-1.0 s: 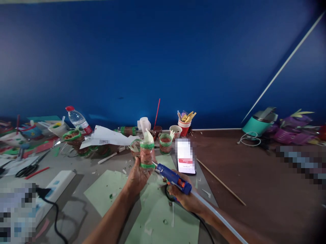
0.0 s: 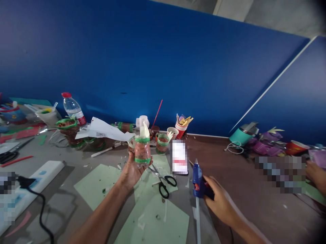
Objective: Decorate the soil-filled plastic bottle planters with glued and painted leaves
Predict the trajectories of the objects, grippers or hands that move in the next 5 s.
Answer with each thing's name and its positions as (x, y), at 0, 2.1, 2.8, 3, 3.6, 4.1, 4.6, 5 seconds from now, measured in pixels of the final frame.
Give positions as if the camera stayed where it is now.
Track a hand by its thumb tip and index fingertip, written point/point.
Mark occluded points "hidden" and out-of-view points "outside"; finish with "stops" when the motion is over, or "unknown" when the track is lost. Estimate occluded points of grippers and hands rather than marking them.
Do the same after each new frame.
clay-filled bottle planter with green bands and pale paper leaves: (143, 150) (132, 163) (123, 155) (122, 155) (128, 155) (133, 156) stops
blue hot glue gun: (199, 182) (199, 188) stops
black-handled scissors: (162, 181) (162, 181) (162, 181) (162, 181) (162, 181) (162, 181) (163, 179) (159, 202)
left hand: (131, 152)/(143, 149) (112, 164)/(144, 160) (108, 158)/(133, 150) (107, 157)/(132, 148) (114, 157)/(138, 149) (116, 158)/(141, 153) stops
right hand: (204, 192)/(199, 176) (158, 159)/(155, 156) (160, 164)/(157, 164) (164, 166)/(161, 167) (185, 175)/(182, 176) (168, 185)/(166, 174) (170, 183)/(167, 177) (170, 204)/(163, 200)

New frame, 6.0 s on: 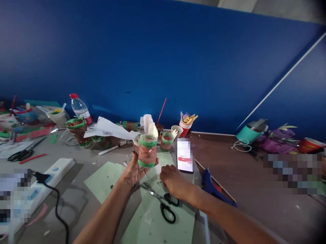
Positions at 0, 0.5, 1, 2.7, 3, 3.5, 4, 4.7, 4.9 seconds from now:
clay-filled bottle planter with green bands and pale paper leaves: (148, 152) (150, 150) (154, 153) hidden (160, 155) stops
left hand: (133, 152)/(150, 150) (138, 151)/(149, 148) (142, 153)/(151, 150) unknown
right hand: (164, 182)/(163, 181) (170, 160)/(168, 160) (172, 158)/(170, 158) (168, 163)/(169, 165) stops

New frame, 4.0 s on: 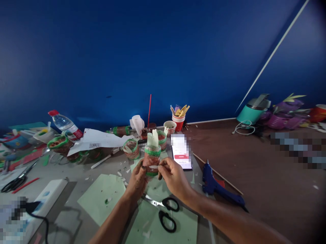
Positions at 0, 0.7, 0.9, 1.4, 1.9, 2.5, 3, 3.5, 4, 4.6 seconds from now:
left hand: (144, 166)/(150, 159) (149, 170)/(152, 156) (150, 171)/(153, 157) (149, 166)/(150, 157) (146, 166)/(151, 158) (147, 166)/(153, 162) (146, 166)/(152, 161) (147, 167)/(153, 162) (143, 169)/(155, 162) (146, 167)/(153, 161)

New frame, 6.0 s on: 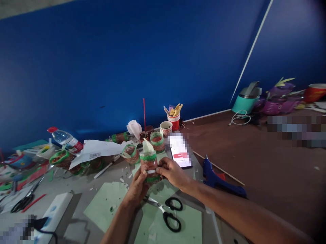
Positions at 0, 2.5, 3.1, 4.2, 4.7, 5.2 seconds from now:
clay-filled bottle planter with green bands and pale paper leaves: (149, 167) (172, 213) (166, 213) (165, 222) (164, 215) (119, 175)
narrow white paper leaf strip: (151, 171) (170, 226) hidden (159, 237) (159, 231) (116, 187)
left hand: (147, 170)/(151, 163) (158, 220)/(172, 198) outside/(180, 205) outside/(179, 206) (139, 242)/(173, 203) (97, 192)/(131, 165)
right hand: (155, 169)/(160, 167) (126, 194)/(121, 201) (118, 209)/(115, 212) (116, 209)/(116, 211) (114, 202)/(113, 201) unknown

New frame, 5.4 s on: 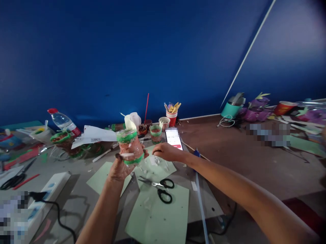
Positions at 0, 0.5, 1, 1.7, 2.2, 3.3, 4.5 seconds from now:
clay-filled bottle planter with green bands and pale paper leaves: (131, 147) (110, 152) (100, 163) stops
black-handled scissors: (160, 186) (160, 186) (160, 186) (160, 186) (160, 186) (160, 188) (172, 157)
narrow white paper leaf strip: (127, 155) (112, 157) (105, 165) stops
left hand: (116, 155)/(136, 141) (104, 158)/(109, 150) (101, 167)/(99, 162) (103, 169)/(99, 163) unknown
right hand: (155, 153)/(153, 158) (168, 157)/(164, 159) (167, 161)/(164, 163) (167, 165)/(164, 168) (167, 165)/(164, 168) (166, 198)/(165, 187) (174, 162)/(170, 150)

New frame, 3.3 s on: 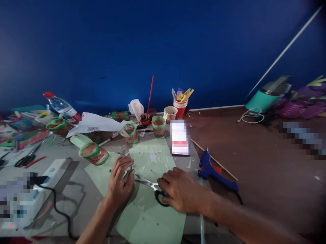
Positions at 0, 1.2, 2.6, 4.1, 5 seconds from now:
black-handled scissors: (156, 188) (172, 158) (162, 168) (166, 173) (166, 173)
small white paper scrap: (140, 202) hidden (144, 185) (161, 168) (160, 170)
left hand: (132, 171)/(134, 164) (154, 195)/(156, 181) (136, 201)/(145, 200) (158, 165)/(156, 161) (156, 165)/(155, 164)
right hand: (162, 202)/(162, 188) (175, 164)/(171, 150) (168, 172)/(163, 166) (167, 165)/(164, 158) (168, 168)/(161, 161)

